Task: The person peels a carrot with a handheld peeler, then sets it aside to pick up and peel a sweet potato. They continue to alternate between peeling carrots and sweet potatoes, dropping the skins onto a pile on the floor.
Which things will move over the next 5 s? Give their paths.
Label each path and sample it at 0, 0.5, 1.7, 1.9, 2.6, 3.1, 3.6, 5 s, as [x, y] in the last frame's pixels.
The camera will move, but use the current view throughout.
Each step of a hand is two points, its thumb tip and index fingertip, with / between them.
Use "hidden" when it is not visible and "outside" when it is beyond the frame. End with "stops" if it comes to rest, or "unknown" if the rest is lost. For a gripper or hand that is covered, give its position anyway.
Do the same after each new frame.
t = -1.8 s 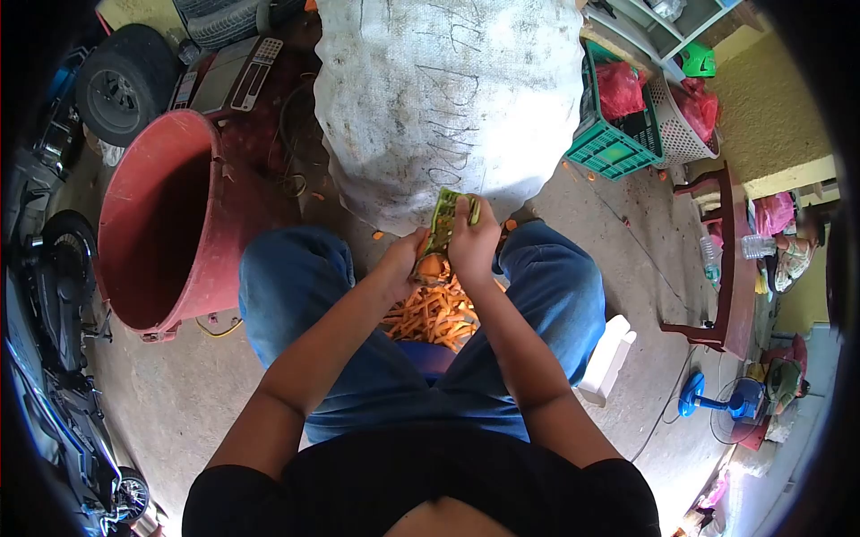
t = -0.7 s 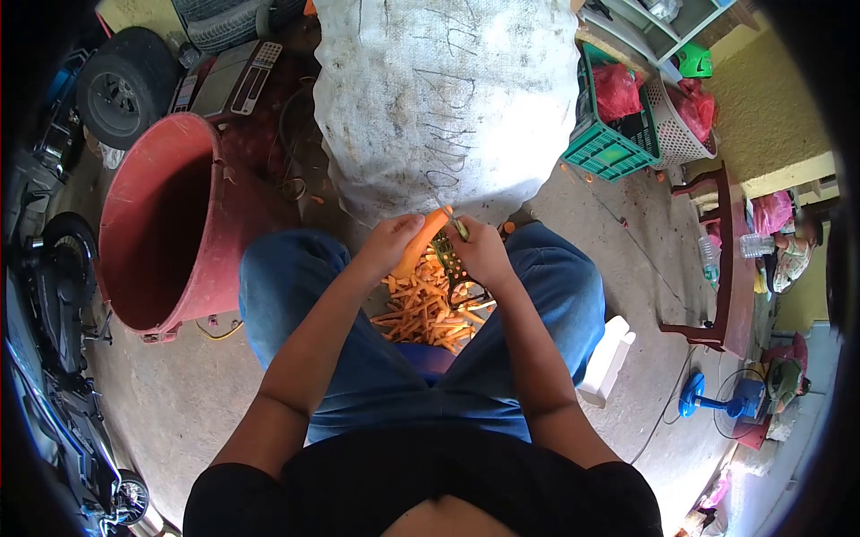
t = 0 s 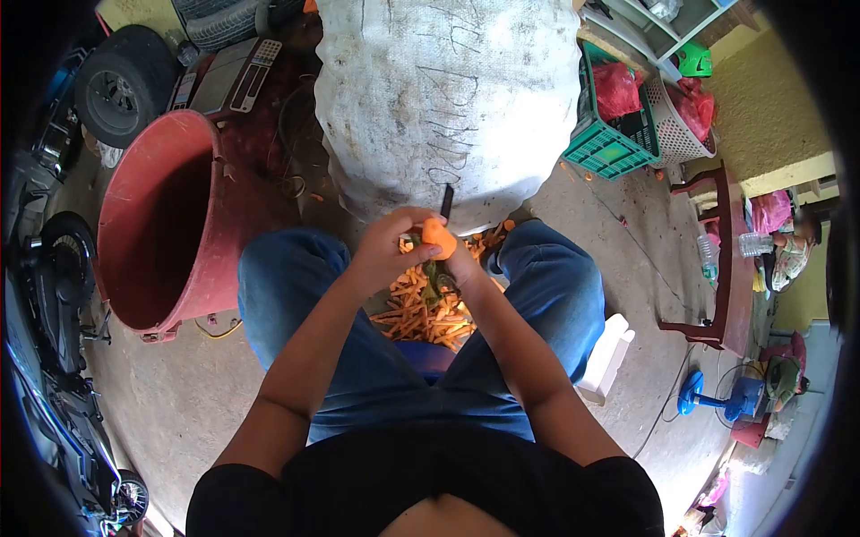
green peeler with small knife: [433, 273] [447, 257] [444, 289] [436, 290] [444, 286] [445, 288] [439, 296] [432, 272]
peeled carrot: [438, 239] [427, 233] [431, 263] [405, 250] hidden hidden hidden hidden
left hand: [435, 244]/[436, 222] [425, 255]/[423, 225] [430, 285]/[438, 257] [393, 266]/[396, 232] [198, 271]/[201, 281] [200, 260]/[202, 271] [230, 12]/[232, 3] outside
right hand: [425, 229]/[414, 222] [447, 222]/[453, 221] [432, 258]/[437, 256] [428, 276]/[434, 274] [432, 272]/[446, 271] [434, 273]/[446, 271] [429, 282]/[439, 284] [435, 257]/[433, 257]

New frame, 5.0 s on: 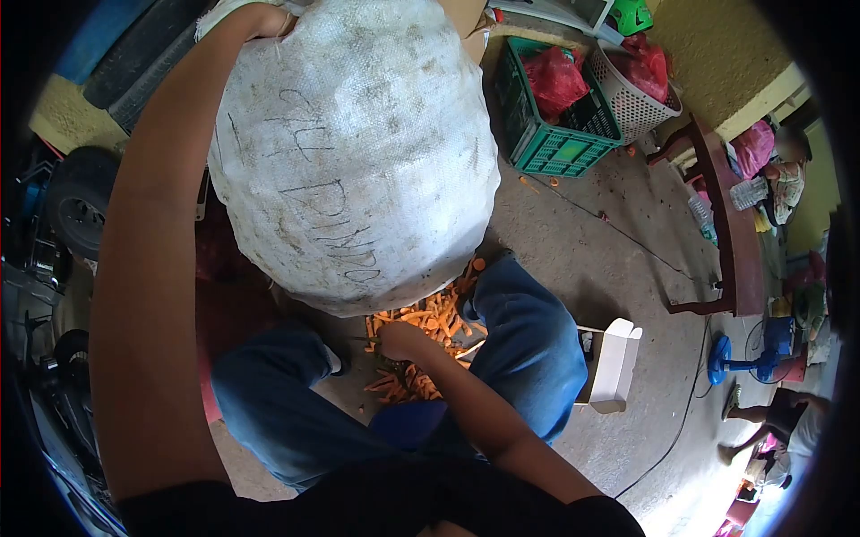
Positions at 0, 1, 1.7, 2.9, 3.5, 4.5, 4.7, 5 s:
green peeler with small knife: [388, 358] [388, 356] [393, 355] [395, 355] [396, 358] [413, 322] [422, 311] [420, 307]
thick unpeeled carrot: hidden hidden [291, 287] [286, 3] hidden hidden hidden hidden
long tapered carrot: hidden hidden hidden hidden [285, 7] [320, 323] [333, 336] [355, 347]
left hand: [292, 24]/[284, 22] [311, 18]/[315, 8] [243, 270]/[295, 256] [282, 25]/[279, 22] [254, 51]/[280, 30] [286, 324]/[319, 307] [318, 348]/[341, 320] [339, 339]/[359, 327]
right hand: [386, 345]/[387, 342] [382, 342]/[386, 337] [383, 343]/[383, 332] [385, 343]/[391, 330] [385, 341]/[389, 332] [401, 305]/[403, 304] [422, 280]/[413, 282] [431, 274]/[420, 275]

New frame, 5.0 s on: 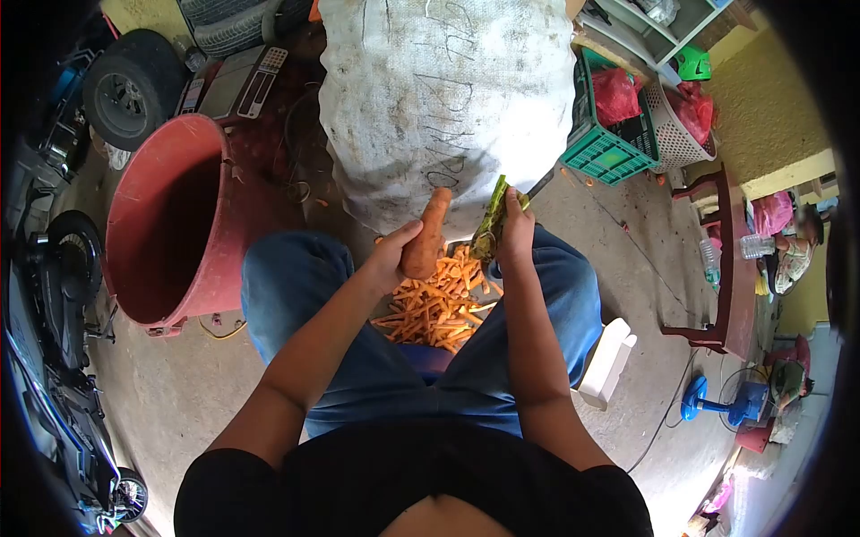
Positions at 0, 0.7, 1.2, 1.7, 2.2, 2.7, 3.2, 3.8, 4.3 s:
green peeler with small knife: [492, 219] [479, 216] [437, 235] [515, 210] [433, 228] [479, 207] [473, 206] [446, 222] [437, 224]
long tapered carrot: [426, 236] [421, 240] [429, 266] [448, 278] [424, 266] [429, 248] [436, 264] [432, 258] [426, 262]
left hand: [417, 221]/[433, 221] [417, 217]/[438, 229] [425, 227]/[446, 234] [441, 247]/[456, 266] [423, 228]/[441, 236] [429, 226]/[447, 240] [434, 239]/[448, 254] [430, 228]/[448, 241] [426, 222]/[448, 233]
right hand: [512, 190]/[499, 191] [498, 192]/[485, 196] [459, 202]/[454, 207] [530, 194]/[527, 204] [452, 200]/[452, 207] [500, 188]/[492, 195] [497, 187]/[495, 197] [472, 195]/[469, 203] [464, 196]/[460, 203]

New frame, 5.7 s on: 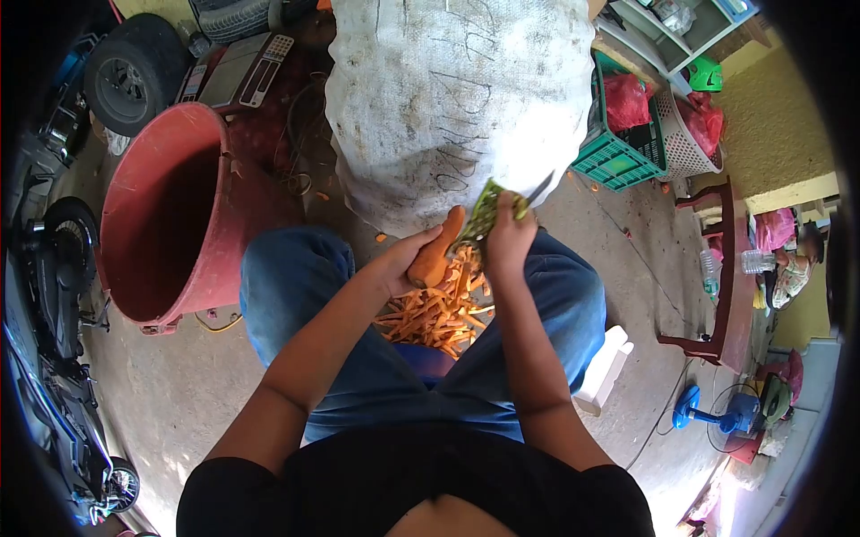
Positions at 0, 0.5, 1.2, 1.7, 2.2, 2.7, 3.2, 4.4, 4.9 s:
green peeler with small knife: [481, 215] [489, 211] [494, 211] [447, 229] [484, 212] [447, 231] [503, 205] [454, 218] [451, 226]
long tapered carrot: [437, 250] [442, 270] [446, 273] [433, 271] [442, 270] [433, 272] [437, 255] [433, 259] [434, 265]
left hand: [437, 227]/[455, 241] [440, 247]/[456, 263] [440, 245]/[456, 260] [428, 228]/[451, 241] [441, 245]/[458, 261] [430, 233]/[453, 245] [438, 230]/[459, 248] [430, 225]/[454, 238] [434, 225]/[457, 239]
right hand: [507, 194]/[497, 202] [515, 195]/[512, 205] [520, 194]/[515, 205] [472, 204]/[470, 207] [514, 194]/[508, 204] [471, 205]/[469, 208] [526, 189]/[517, 196] [484, 191]/[482, 196] [477, 201]/[474, 202]

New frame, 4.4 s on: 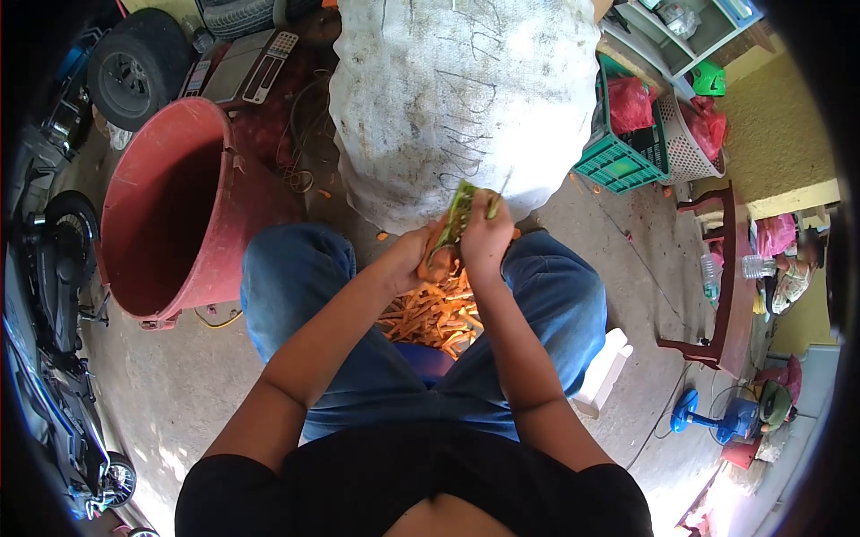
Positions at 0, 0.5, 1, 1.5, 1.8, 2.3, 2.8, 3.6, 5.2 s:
green peeler with small knife: [457, 217] [455, 224] [539, 200] [456, 227] [551, 197] [508, 237] [468, 276] [465, 272] [451, 294]
long tapered carrot: [435, 258] [436, 263] [452, 267] [437, 268] [455, 278] [438, 244] [446, 257] [448, 243] [172, 178]
left hand: [433, 223]/[457, 237] [436, 223]/[460, 238] [446, 243]/[463, 262] [435, 229]/[459, 239] [456, 250]/[474, 275] [435, 267]/[424, 250] [442, 270]/[435, 255] [433, 261]/[436, 235] [186, 202]/[171, 179]
right hand: [488, 191]/[485, 196] [481, 200]/[478, 201] [557, 187]/[551, 195] [482, 203]/[479, 206] [571, 187]/[562, 193] [523, 211]/[523, 213] [467, 250]/[475, 251] [461, 233]/[454, 227] [440, 276]/[449, 272]

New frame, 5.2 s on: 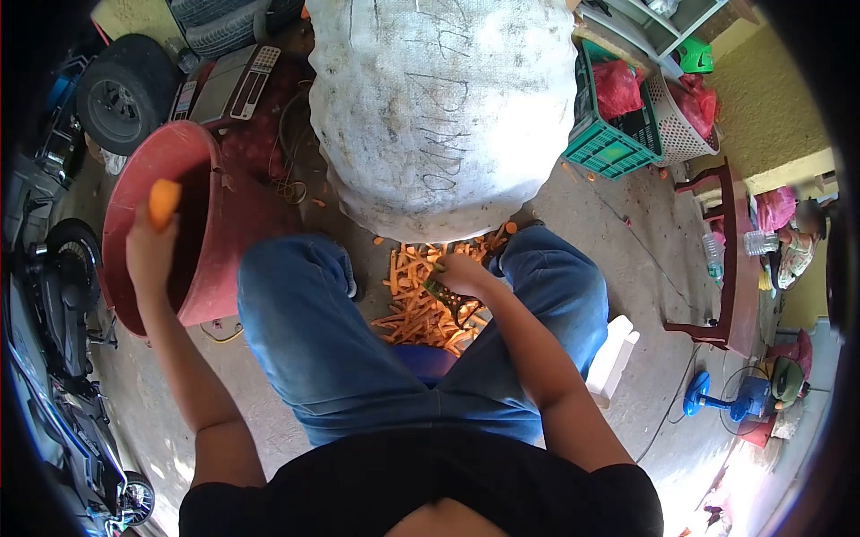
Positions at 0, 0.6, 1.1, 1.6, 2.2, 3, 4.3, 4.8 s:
green peeler with small knife: [445, 294] [443, 274] [443, 275] [450, 274] [453, 272] [454, 266] [504, 200] [448, 227]
stubby carrot: hidden hidden hidden hidden hidden outside [435, 265] [435, 273]
left hand: [178, 224]/[162, 204] [222, 278]/[221, 284] [221, 28]/[223, 34] outside outside outside [435, 238]/[456, 258] [430, 238]/[453, 247]
right hand: [432, 277]/[442, 272] [437, 257]/[448, 256] [439, 259]/[447, 254] [443, 255]/[450, 252] [447, 256]/[448, 250] [446, 250]/[453, 247] [520, 184]/[511, 191] [468, 197]/[466, 206]

